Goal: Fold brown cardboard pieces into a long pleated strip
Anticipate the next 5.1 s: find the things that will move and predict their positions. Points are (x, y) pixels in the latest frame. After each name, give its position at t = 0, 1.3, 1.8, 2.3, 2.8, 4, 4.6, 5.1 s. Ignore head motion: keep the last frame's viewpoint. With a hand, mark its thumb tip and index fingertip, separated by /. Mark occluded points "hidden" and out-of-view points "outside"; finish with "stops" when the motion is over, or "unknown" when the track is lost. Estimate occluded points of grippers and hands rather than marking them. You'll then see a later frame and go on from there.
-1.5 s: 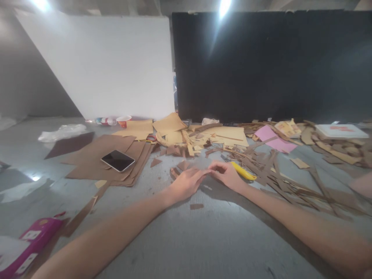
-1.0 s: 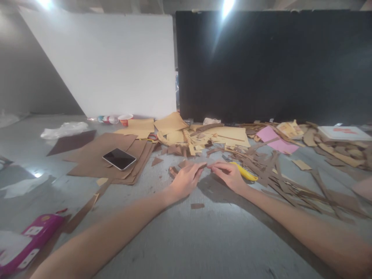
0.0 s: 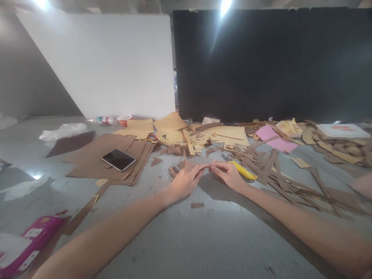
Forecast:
left hand: (203, 172)/(209, 166) (202, 175)/(206, 174) (202, 174)/(205, 174) (203, 175)/(206, 169) (203, 176)/(207, 168) (203, 175)/(208, 168) (202, 174)/(206, 169) (203, 173)/(204, 167)
right hand: (211, 168)/(207, 172) (205, 176)/(209, 180) (206, 174)/(209, 178) (206, 173)/(211, 178) (207, 172)/(210, 177) (208, 169)/(209, 173) stops

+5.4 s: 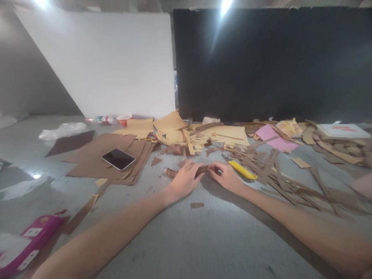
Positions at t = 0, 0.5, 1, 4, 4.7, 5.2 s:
long pleated brown cardboard strip: (188, 170) (187, 170) (185, 171) (161, 158) stops
short folded brown cardboard piece: hidden hidden hidden (214, 170) (203, 168) (203, 171)
left hand: (203, 174)/(204, 167) (203, 175)/(206, 169) (200, 168)/(201, 163) (197, 177)/(209, 179) (201, 164)/(199, 171) (202, 167)/(202, 175)
right hand: (209, 170)/(209, 173) (208, 171)/(209, 176) (211, 167)/(208, 170) (208, 169)/(210, 177) (208, 172)/(204, 166) (207, 169)/(208, 171)

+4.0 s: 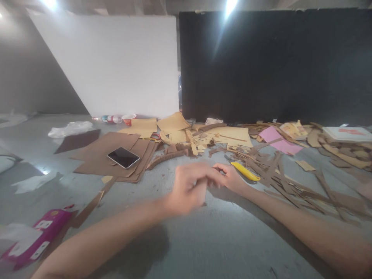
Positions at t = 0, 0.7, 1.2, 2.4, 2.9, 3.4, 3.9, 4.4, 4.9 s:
short folded brown cardboard piece: (216, 170) (205, 168) (206, 171) (204, 170) (205, 170) (205, 169) (210, 170) stops
left hand: (200, 177)/(212, 179) (203, 164)/(202, 171) (205, 167)/(204, 175) (209, 172)/(207, 176) (209, 172)/(206, 177) (207, 172)/(205, 177) (205, 177)/(208, 175) (205, 190)/(209, 179) (206, 182)/(207, 181)
right hand: (211, 170)/(213, 177) (211, 172)/(207, 166) (210, 169)/(210, 171) (209, 169)/(213, 178) (210, 170)/(213, 179) (210, 169)/(214, 176) (209, 171)/(213, 177) (209, 170)/(211, 171) (215, 170)/(210, 170)

